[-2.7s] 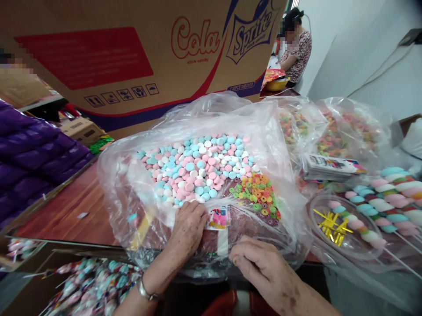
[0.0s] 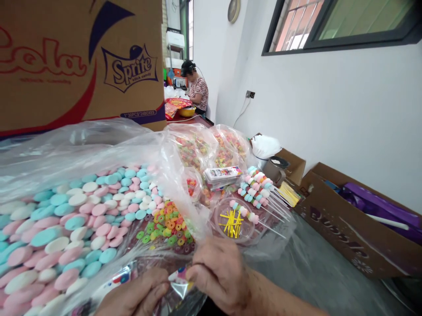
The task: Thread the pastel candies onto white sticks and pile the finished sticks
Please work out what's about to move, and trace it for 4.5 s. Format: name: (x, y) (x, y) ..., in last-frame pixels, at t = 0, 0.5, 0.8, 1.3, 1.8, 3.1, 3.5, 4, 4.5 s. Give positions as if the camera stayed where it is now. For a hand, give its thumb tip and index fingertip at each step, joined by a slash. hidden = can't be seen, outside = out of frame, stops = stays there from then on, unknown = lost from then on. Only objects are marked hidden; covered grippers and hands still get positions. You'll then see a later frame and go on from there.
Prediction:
clear printed candy wrapper: (177, 284) (158, 291) (148, 295) (132, 301) hidden (122, 312) (120, 313) (129, 305) (138, 302)
blue-ended pastel candy stick: hidden hidden (264, 185) (199, 242) (182, 258) (180, 263) (182, 265) (180, 269) (178, 271)
right hand: (194, 266)/(200, 275) (275, 190)/(274, 188) (278, 190)/(277, 195) (238, 238)/(232, 239) (224, 243)/(215, 245) (223, 244)/(213, 247) (225, 245)/(215, 246) (223, 248)/(213, 253) (220, 249)/(210, 252)

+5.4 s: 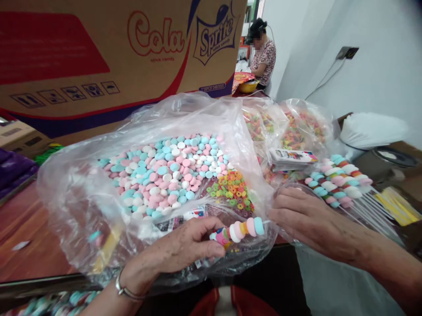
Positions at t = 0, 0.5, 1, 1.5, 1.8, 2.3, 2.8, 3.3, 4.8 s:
clear printed candy wrapper: (212, 240) (220, 263) (229, 265) (235, 294) (226, 284) (219, 269) (217, 269) (217, 260) (233, 270)
blue-ended pastel candy stick: (237, 232) (238, 248) (243, 255) (254, 261) (245, 265) (237, 261) (236, 268) (233, 263) (239, 267)
left hand: (228, 251)/(226, 248) (245, 296)/(239, 266) (261, 295)/(252, 252) (268, 281)/(260, 242) (246, 315)/(231, 277) (239, 290)/(229, 270) (242, 310)/(231, 277) (236, 289)/(225, 263) (259, 303)/(252, 260)
right hand: (280, 223)/(268, 226) (268, 228)/(270, 236) (268, 236)/(273, 244) (279, 242)/(283, 255) (279, 241)/(281, 254) (275, 244)/(283, 259) (280, 268)/(283, 276) (281, 264)/(279, 283) (257, 262)/(263, 268)

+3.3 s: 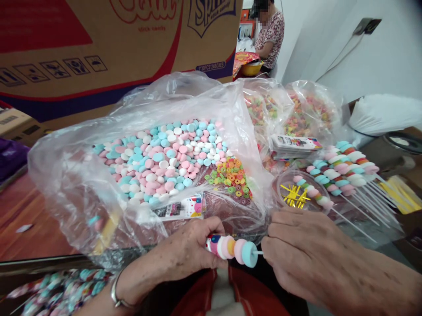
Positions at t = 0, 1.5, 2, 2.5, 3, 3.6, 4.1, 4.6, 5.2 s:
clear printed candy wrapper: (212, 244) (227, 253) (216, 255) (217, 257) (219, 260) (208, 264) (218, 234) (213, 236) (200, 261)
blue-ended pastel candy stick: (228, 248) (234, 251) (226, 247) (225, 251) (225, 255) (209, 263) (218, 235) (213, 238) (201, 261)
left hand: (230, 270)/(220, 247) (252, 283)/(247, 244) (235, 294)/(225, 264) (235, 301)/(229, 265) (243, 311)/(234, 266) (234, 227)/(235, 248) (222, 204)/(226, 224) (220, 204)/(220, 217) (222, 219)/(234, 239)
right hand: (276, 249)/(273, 267) (252, 247)/(257, 252) (258, 231)/(263, 238) (250, 238)/(257, 243) (249, 240)/(257, 247) (236, 233)/(235, 226) (235, 219)/(227, 183) (223, 213)/(228, 217) (228, 220)/(224, 230)

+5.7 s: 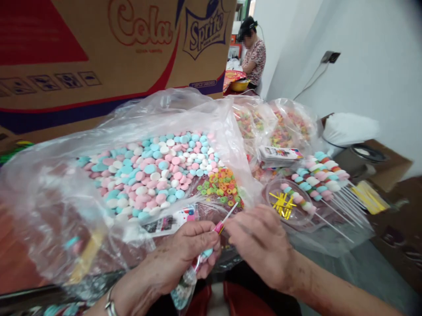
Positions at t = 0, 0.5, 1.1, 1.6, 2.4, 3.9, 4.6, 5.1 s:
clear printed candy wrapper: (194, 267) (225, 252) (216, 247) (212, 254) (209, 261) hidden (187, 218) outside
blue-ended pastel candy stick: (195, 267) (225, 252) (216, 249) (212, 255) (209, 262) (226, 189) (187, 216) outside
gold twist tie: hidden hidden hidden (277, 193) (215, 221) hidden hidden hidden
left hand: (222, 236)/(217, 257) (241, 263)/(235, 260) (228, 232)/(222, 246) (229, 224)/(221, 236) (222, 222)/(216, 224) (208, 217)/(217, 215) (167, 222)/(197, 251) (10, 278)/outside
right hand: (234, 241)/(222, 226) (234, 256)/(239, 256) (280, 202)/(275, 201) (286, 190)/(280, 194) (222, 221)/(225, 231) (223, 208)/(218, 214) (202, 227)/(198, 235) (195, 267)/(195, 278)

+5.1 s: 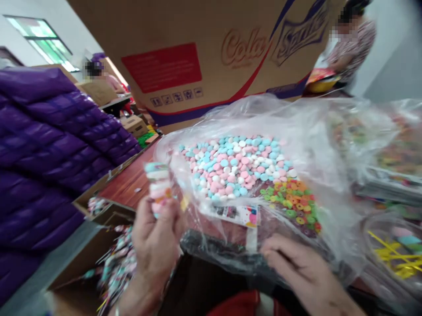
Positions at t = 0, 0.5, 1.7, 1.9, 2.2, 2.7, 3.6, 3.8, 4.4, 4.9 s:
clear printed candy wrapper: (230, 213) (230, 213) (241, 212) (243, 212) (279, 224) (293, 236) (298, 235) (295, 233) (273, 222) (276, 220)
pink-ended pastel candy stick: (405, 237) (405, 237) (405, 237) (405, 237) (405, 237) (405, 237) (405, 237) (405, 237) (405, 237) outside
right hand: (268, 255)/(265, 264) (290, 253)/(285, 261) (289, 259)/(287, 274) (285, 247)/(282, 255) (288, 228)/(283, 227) (305, 232)/(306, 243) (315, 247)/(327, 224) (319, 261)/(329, 240) outside outside

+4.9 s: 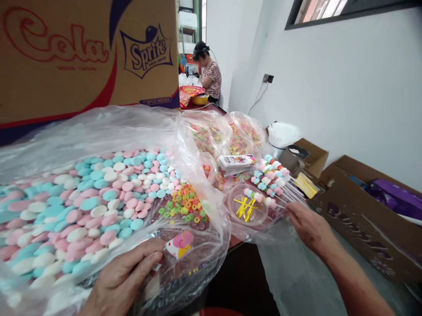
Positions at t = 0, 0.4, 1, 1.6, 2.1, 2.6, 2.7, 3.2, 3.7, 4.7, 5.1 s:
clear printed candy wrapper: (167, 253) (162, 260) (156, 266) (167, 277) (171, 302) outside outside (148, 307) (146, 299) outside outside
pink-ended pastel candy stick: (260, 197) (244, 210) (205, 240) (198, 254) (183, 286) outside outside (158, 302) (155, 296) outside outside
left hand: (162, 255)/(169, 251) (153, 259)/(160, 263) (149, 265)/(154, 274) (166, 280)/(168, 291) (191, 305)/(190, 294) (191, 274)/(189, 284) (183, 262)/(183, 279) (160, 247)/(165, 268) (154, 253)/(159, 261) (167, 284)/(169, 309) (170, 276)/(165, 305)

